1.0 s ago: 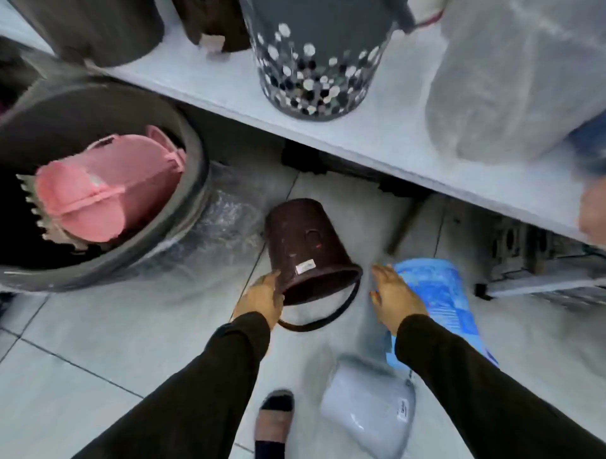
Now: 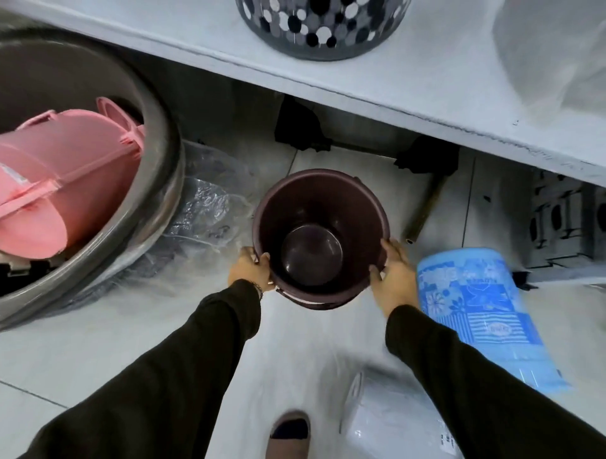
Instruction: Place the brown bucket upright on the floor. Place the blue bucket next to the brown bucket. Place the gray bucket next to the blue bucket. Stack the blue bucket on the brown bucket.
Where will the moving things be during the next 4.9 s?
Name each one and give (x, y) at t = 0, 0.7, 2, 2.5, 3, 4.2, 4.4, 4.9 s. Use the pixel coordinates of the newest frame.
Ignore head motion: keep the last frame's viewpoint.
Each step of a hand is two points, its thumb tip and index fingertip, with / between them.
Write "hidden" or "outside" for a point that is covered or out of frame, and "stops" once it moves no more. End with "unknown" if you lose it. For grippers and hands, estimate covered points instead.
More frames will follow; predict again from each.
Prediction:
brown plastic bucket: (320, 238) (323, 240) (308, 236) stops
blue plastic bucket: (485, 317) (501, 327) (588, 330) (586, 336) (586, 336) (604, 339) (596, 341) outside
light gray plastic bucket: (398, 418) (398, 418) (398, 418) (394, 441) (407, 409) (391, 439) stops
left hand: (265, 255)/(260, 255) (402, 309)/(407, 285) (554, 338)/(527, 338) outside outside (576, 354)/(525, 332) (551, 370)/(526, 348) (560, 452)/(532, 405)
right hand: (375, 270)/(383, 239) (541, 358)/(527, 313) outside outside outside outside/(603, 402) outside/(591, 402) outside

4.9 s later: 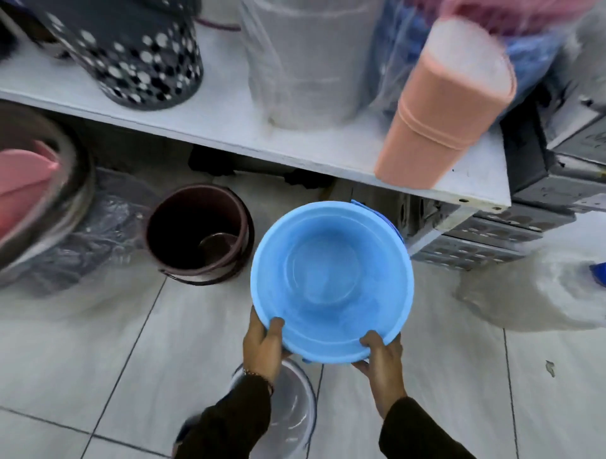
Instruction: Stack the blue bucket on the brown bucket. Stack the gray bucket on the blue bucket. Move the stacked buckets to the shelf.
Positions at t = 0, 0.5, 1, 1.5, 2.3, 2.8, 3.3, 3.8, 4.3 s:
brown plastic bucket: (199, 235) (199, 235) (199, 235) (199, 235) (199, 235) (199, 235) (199, 235) (207, 341) (165, 358)
blue plastic bucket: (331, 281) (170, 217) (183, 257) (184, 276) (184, 276) (184, 276) (184, 276) (183, 279) (62, 278)
light gray plastic bucket: (282, 409) (282, 409) (282, 409) (282, 409) (311, 346) (187, 263) (190, 278) (193, 281) (99, 277)
left hand: (279, 320)/(271, 299) (132, 272)/(130, 260) (148, 294)/(145, 286) (145, 332)/(124, 319) (246, 397)/(238, 372) (128, 310)/(111, 287) (148, 294)/(124, 289) (155, 302)/(148, 302) (30, 319)/(18, 319)
right hand: (362, 338)/(372, 313) (219, 249)/(239, 227) (215, 285)/(244, 282) (243, 341)/(276, 328) (334, 404)/(353, 378) (215, 281)/(233, 251) (222, 297)/(255, 277) (225, 301)/(254, 286) (153, 308)/(217, 264)

